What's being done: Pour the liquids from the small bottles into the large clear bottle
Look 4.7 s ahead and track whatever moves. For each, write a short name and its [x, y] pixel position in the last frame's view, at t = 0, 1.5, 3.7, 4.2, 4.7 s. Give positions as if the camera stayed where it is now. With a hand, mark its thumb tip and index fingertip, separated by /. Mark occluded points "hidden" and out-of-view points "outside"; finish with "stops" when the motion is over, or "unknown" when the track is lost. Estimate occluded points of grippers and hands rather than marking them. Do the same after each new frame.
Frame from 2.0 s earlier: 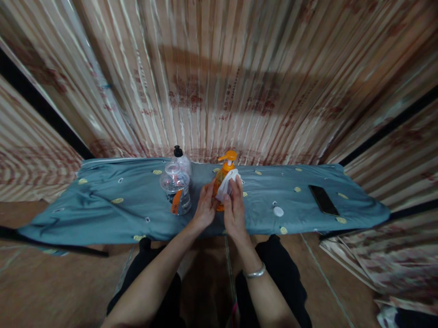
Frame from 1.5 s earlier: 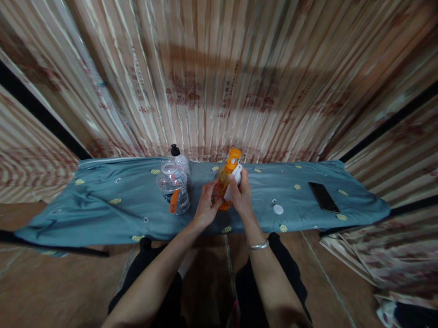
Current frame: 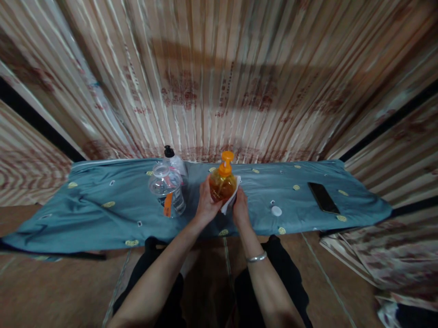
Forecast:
left hand: [228, 198]/[212, 175] [224, 198]/[213, 177] [222, 201]/[214, 182] [219, 201]/[215, 188] [215, 199]/[212, 185]

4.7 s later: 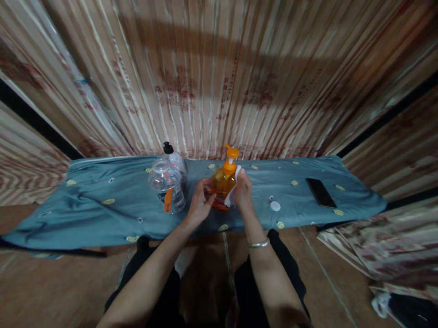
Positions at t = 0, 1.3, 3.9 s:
orange pump bottle: [223, 183] [220, 185] [214, 177]
white tissue: [233, 188] [230, 196] [221, 179]
left hand: [214, 195]/[211, 181] [225, 206]/[213, 184] [219, 193]/[215, 179]
right hand: [242, 171]/[228, 172] [229, 166]/[221, 176] [203, 187]/[224, 165]

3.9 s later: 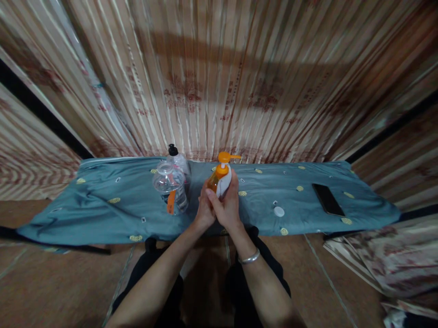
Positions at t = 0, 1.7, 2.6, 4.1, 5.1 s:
orange pump bottle: [218, 179] [223, 189] [215, 187] [207, 182] [254, 167]
white tissue: [224, 182] hidden [238, 199] [226, 213] [226, 211]
left hand: [222, 196]/[218, 181] [229, 204]/[216, 185] [225, 202]/[209, 186] [219, 196]/[200, 181] unknown

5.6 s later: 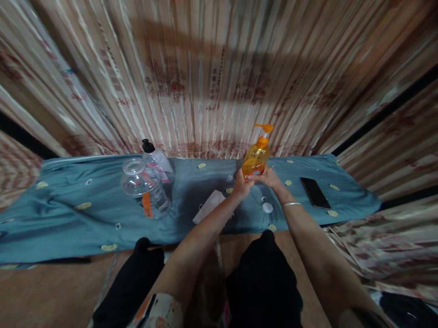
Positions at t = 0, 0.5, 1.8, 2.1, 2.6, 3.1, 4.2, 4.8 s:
small clear bottle with pink label: [159, 166] [159, 166] [159, 166] [159, 166] [159, 166] [184, 172] [202, 203] [200, 204]
black bottle cap: [148, 146] [148, 146] [148, 146] [148, 146] [148, 146] [187, 149] [202, 166] [201, 168]
right hand: [244, 176]/[251, 170] [246, 176]/[253, 165] [260, 211]/[254, 200] [253, 206]/[254, 190] [159, 171]/[167, 146] [179, 169]/[190, 161] [206, 173]/[207, 170] [204, 178]/[210, 176]

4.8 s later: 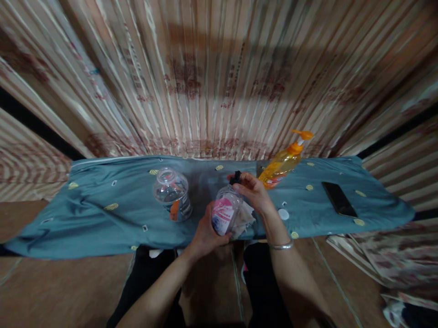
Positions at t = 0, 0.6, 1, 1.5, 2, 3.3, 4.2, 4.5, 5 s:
small clear bottle with pink label: [226, 210] [224, 211] [223, 210] [223, 209] [226, 210] [223, 214] [241, 201] [241, 198] [241, 197]
black bottle cap: [235, 179] [235, 179] [233, 179] [234, 179] [246, 175] [265, 202] stops
large clear bottle with orange label: [172, 195] [172, 195] [172, 195] [172, 195] [172, 195] [172, 195] [172, 195] [174, 190] [183, 188]
left hand: [230, 234]/[218, 203] [228, 233]/[217, 203] [228, 232]/[216, 202] [227, 232]/[215, 201] [226, 234]/[217, 203] [224, 236]/[213, 205] [173, 219]/[143, 198] [189, 212]/[168, 196] [191, 214]/[174, 202]
right hand: [233, 186]/[235, 182] [233, 186]/[232, 181] [233, 187]/[229, 179] [235, 185]/[231, 178] [248, 179]/[241, 175] [215, 241]/[218, 217] [234, 209]/[242, 206] stops

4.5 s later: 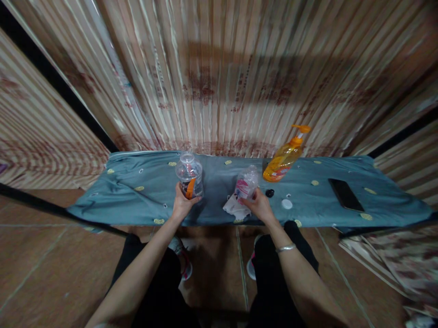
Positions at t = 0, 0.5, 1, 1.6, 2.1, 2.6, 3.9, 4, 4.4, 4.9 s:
large clear bottle with orange label: [190, 177] [197, 175] [205, 170] [209, 181] [205, 180] [202, 181] [197, 178] [196, 178] stops
left hand: [201, 196]/[184, 182] [202, 198]/[189, 187] [204, 199]/[190, 184] [194, 191]/[192, 183] [183, 187]/[188, 179] [177, 184]/[183, 180] [174, 181]/[179, 177] [174, 180]/[178, 175] [173, 177]/[174, 167] [173, 178]/[168, 160]
right hand: [241, 198]/[248, 195] [241, 198]/[248, 193] [241, 198]/[246, 192] [240, 197]/[246, 191] [239, 196]/[246, 193] [240, 197]/[245, 190] [238, 198]/[242, 185] [237, 198]/[242, 186] [236, 198]/[243, 186] [235, 200]/[246, 182]

